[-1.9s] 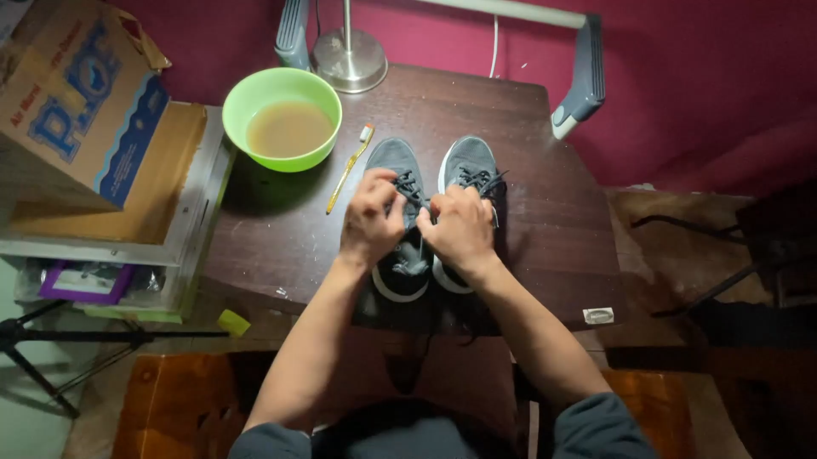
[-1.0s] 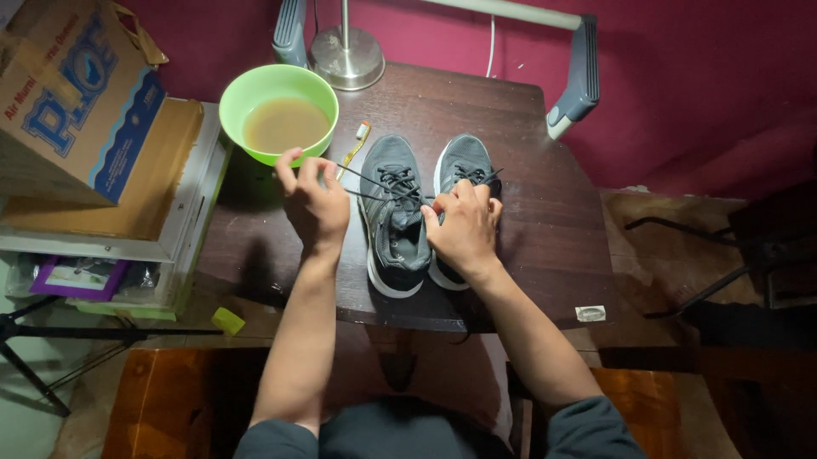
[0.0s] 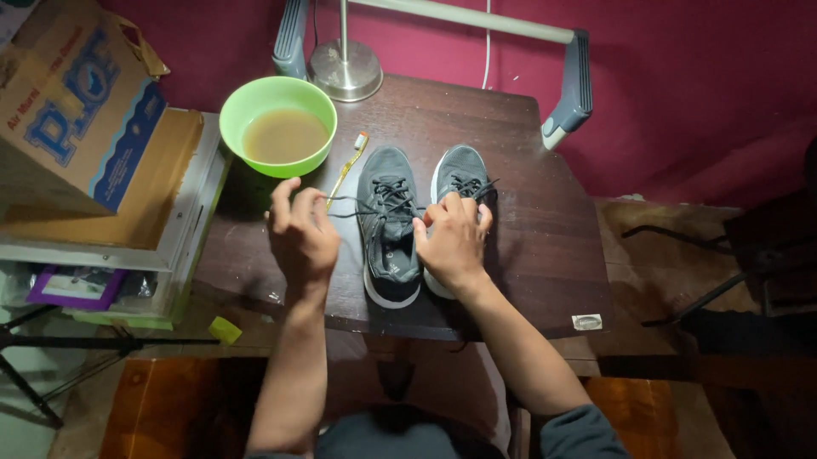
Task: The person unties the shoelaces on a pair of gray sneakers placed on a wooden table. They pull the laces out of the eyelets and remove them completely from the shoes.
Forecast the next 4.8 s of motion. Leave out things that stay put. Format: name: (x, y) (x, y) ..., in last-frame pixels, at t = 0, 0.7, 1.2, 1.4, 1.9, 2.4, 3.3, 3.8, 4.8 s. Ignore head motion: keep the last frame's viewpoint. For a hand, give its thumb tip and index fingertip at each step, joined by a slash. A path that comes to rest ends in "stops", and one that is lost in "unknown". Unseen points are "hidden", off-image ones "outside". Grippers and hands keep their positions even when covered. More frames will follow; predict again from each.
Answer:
dark shoelace: (379, 201) (387, 197) (375, 209) (383, 191) (401, 188) (402, 197) (389, 195) (419, 200) (392, 195)
left hand: (320, 197)/(323, 200) (318, 206)/(326, 214) (338, 243)/(321, 240) (384, 230)/(375, 218) (382, 230)/(376, 226) (378, 230)/(371, 228) (380, 226)/(372, 224) (388, 227)/(382, 206) (359, 188)/(355, 184)
right hand: (415, 224)/(428, 230) (432, 215)/(441, 225) (396, 225)/(392, 211) (393, 213)/(396, 216) (425, 206)/(407, 170) (427, 183)/(425, 185) (397, 221)/(400, 223) (622, 171)/(618, 166) (419, 219)/(429, 217)

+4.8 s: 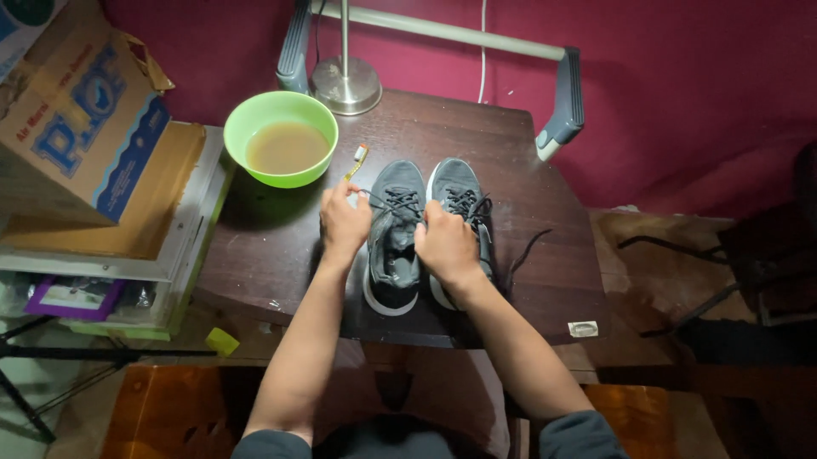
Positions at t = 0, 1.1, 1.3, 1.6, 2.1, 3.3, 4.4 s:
dark shoelace: (393, 204) (413, 215) (390, 207) stops
left hand: (361, 197)/(357, 193) (413, 213)/(410, 218) (273, 172)/(287, 179) (297, 341)/(306, 334) (389, 240)/(382, 230) stops
right hand: (419, 227)/(429, 225) (425, 226)/(432, 227) (429, 225)/(437, 228) (417, 228)/(428, 225) (398, 213)/(401, 217) (398, 212)/(397, 207) (402, 207)/(400, 211)

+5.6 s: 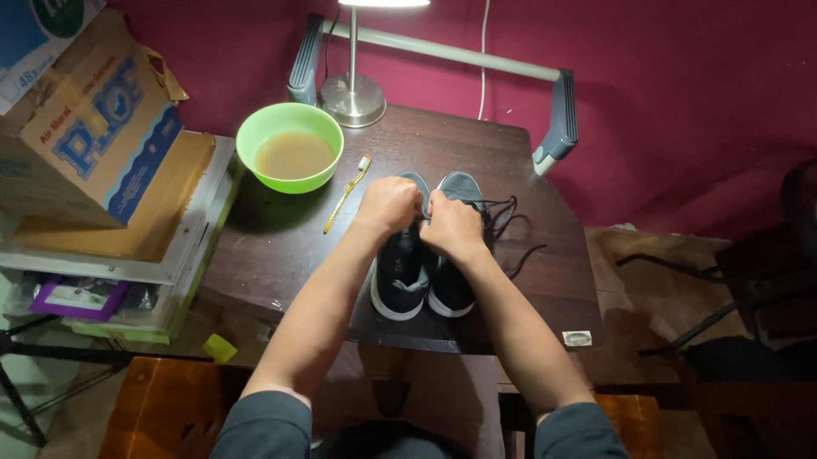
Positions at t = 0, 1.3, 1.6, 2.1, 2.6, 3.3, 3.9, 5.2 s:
dark shoelace: (420, 213) (409, 206) (407, 208) (416, 210) (396, 207) stops
left hand: (416, 208)/(414, 212) (387, 174)/(391, 178) (389, 192)/(401, 161) (401, 201)/(404, 203) (365, 235)/(367, 196) (367, 209)/(367, 216) (392, 251)/(370, 206) (396, 230)/(389, 222)
right hand: (423, 225)/(434, 215) (427, 221)/(433, 210) (429, 222)/(433, 209) (429, 221)/(434, 203) (428, 222)/(431, 204) (430, 217)/(431, 217) (417, 217)/(418, 207) (397, 208)/(401, 207)

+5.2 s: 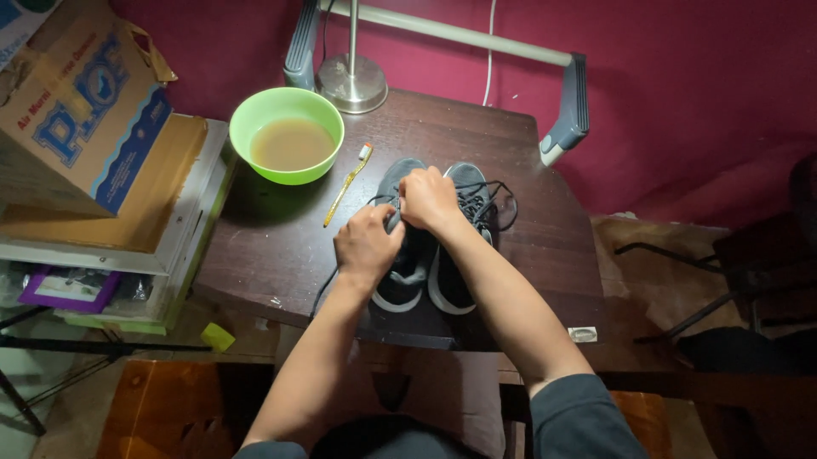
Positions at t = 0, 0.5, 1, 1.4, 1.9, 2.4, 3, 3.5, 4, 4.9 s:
dark shoelace: (394, 198) (419, 194) (396, 194) (428, 192) (407, 191) (397, 195) (458, 176) (443, 189) (466, 184) (452, 194)
left hand: (401, 224)/(394, 216) (390, 223)/(387, 216) (393, 224)/(388, 217) (388, 223)/(384, 218) (392, 221)/(388, 217) (393, 225)/(389, 220) (392, 224)/(387, 220) (389, 218)/(389, 208) (403, 203)/(400, 202) (390, 198)/(391, 195)
right hand: (402, 200)/(406, 199) (455, 181)/(459, 184) (406, 191)/(403, 192) (485, 164)/(478, 167) (436, 165)/(425, 143) (410, 193)/(413, 192) (533, 141)/(534, 147) (486, 169)/(485, 171) (516, 168)/(512, 175) (611, 159)/(603, 171)

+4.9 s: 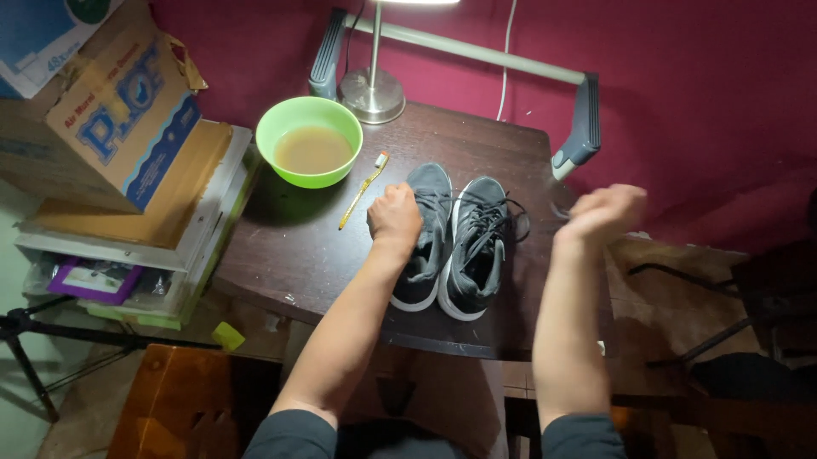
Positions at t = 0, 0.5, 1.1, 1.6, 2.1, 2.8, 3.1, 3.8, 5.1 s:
dark shoelace: (462, 201) (474, 207) (427, 197) (420, 193) (384, 200) (379, 231) (377, 216) (380, 243) hidden
left hand: (402, 204)/(404, 202) (434, 190)/(435, 193) (394, 190)/(396, 192) (389, 165)/(392, 164) (439, 196)/(439, 190) (320, 219)/(323, 197) (442, 199)/(439, 202) (380, 259)/(371, 227) (415, 219)/(410, 221)
right hand: (617, 172)/(610, 183) (514, 207)/(519, 204) (452, 217)/(463, 215) (454, 217)/(461, 219) (450, 213)/(455, 218) (452, 215)/(457, 219) (456, 213)/(459, 216) (439, 196)/(438, 194) unknown

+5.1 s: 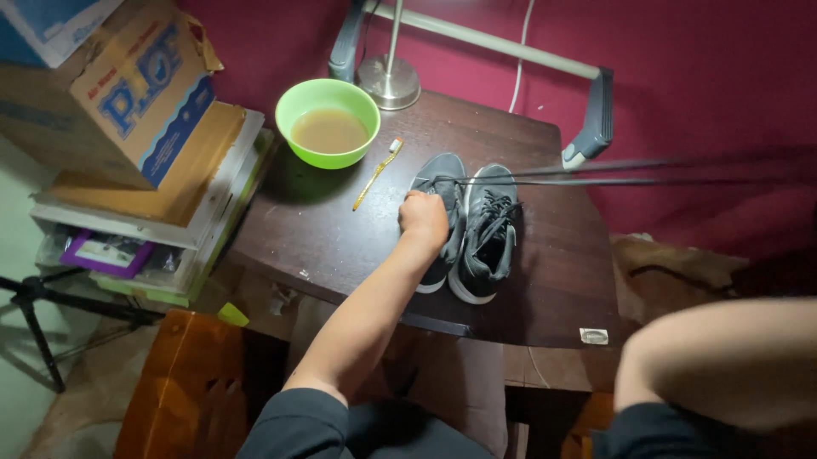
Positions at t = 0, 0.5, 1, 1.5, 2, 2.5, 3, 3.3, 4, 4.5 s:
gray sneaker with white sole: (440, 222) (438, 224) (437, 223) (431, 231) (426, 241) (429, 230) (430, 223) (438, 216) stops
dark shoelace: hidden hidden (569, 222) (584, 180) (324, 91) (379, 264) (287, 265) (363, 306) (232, 355) hidden
left hand: (428, 206)/(423, 208) (418, 199)/(418, 209) (421, 201)/(418, 196) (473, 189)/(471, 189) (453, 181)/(466, 176) (442, 177)/(446, 184) (265, 205)/(283, 233) (379, 228)/(377, 240) (428, 161)/(440, 131) (432, 243)/(452, 222)

